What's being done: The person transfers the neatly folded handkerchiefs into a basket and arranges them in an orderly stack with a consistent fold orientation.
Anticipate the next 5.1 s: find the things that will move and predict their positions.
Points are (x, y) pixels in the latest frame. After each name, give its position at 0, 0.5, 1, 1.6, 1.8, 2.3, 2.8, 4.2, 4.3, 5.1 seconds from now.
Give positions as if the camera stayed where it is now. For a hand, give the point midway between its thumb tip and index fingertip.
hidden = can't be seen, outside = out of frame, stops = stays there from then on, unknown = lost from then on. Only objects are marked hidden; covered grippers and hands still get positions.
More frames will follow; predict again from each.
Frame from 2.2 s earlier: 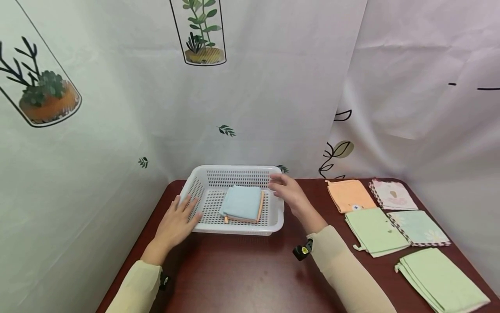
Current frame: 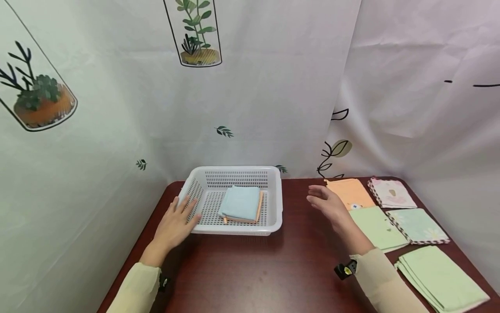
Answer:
right hand: (307, 193) (315, 198) (325, 200) (336, 202) (339, 202) (349, 205) (360, 209) (390, 225) (394, 226) (415, 233)

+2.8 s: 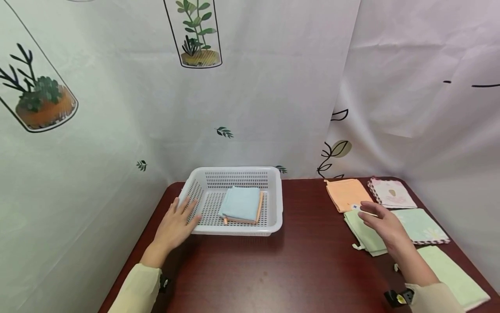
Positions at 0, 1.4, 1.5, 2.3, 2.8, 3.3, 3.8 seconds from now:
right hand: (360, 209) (390, 226) (394, 226) (415, 233) unknown

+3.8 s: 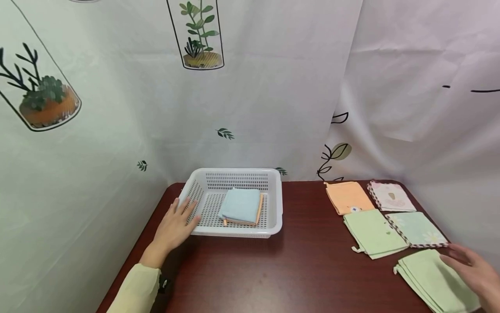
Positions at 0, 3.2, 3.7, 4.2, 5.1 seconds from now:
plain light green folded handkerchief: (437, 281) (426, 264) (419, 258) (411, 250) (391, 243)
right hand: (453, 254) (427, 244) unknown

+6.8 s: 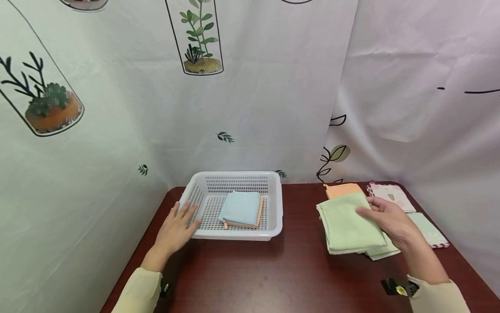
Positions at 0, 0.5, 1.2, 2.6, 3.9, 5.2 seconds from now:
plain light green folded handkerchief: (350, 223) (340, 216) (326, 205) (294, 184) (265, 183) (239, 185)
right hand: (355, 208) (346, 202) (331, 191) (300, 170) (271, 170) (244, 174)

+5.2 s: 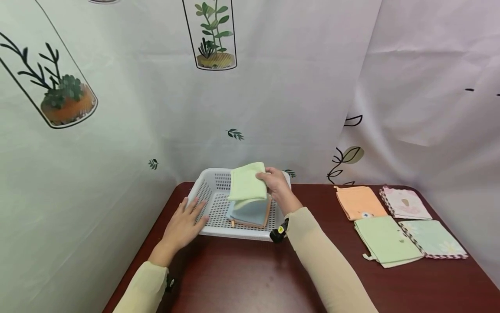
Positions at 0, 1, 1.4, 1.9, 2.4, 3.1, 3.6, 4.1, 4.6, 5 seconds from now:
plain light green folded handkerchief: (248, 183) (238, 187) (242, 193) (247, 201) (247, 202) (248, 204) stops
right hand: (254, 173) (244, 178) (246, 183) (253, 186) (254, 188) (257, 185) (257, 173) (265, 171) (273, 173) (280, 174)

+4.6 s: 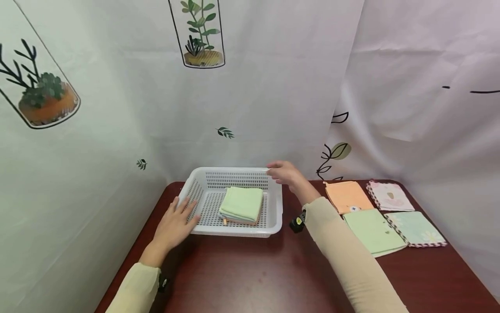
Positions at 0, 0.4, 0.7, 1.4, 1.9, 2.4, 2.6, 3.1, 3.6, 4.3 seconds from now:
right hand: (264, 170) (271, 172) (278, 172) (292, 175) (302, 177) (308, 179) (311, 181) (322, 185) (331, 189) (345, 200)

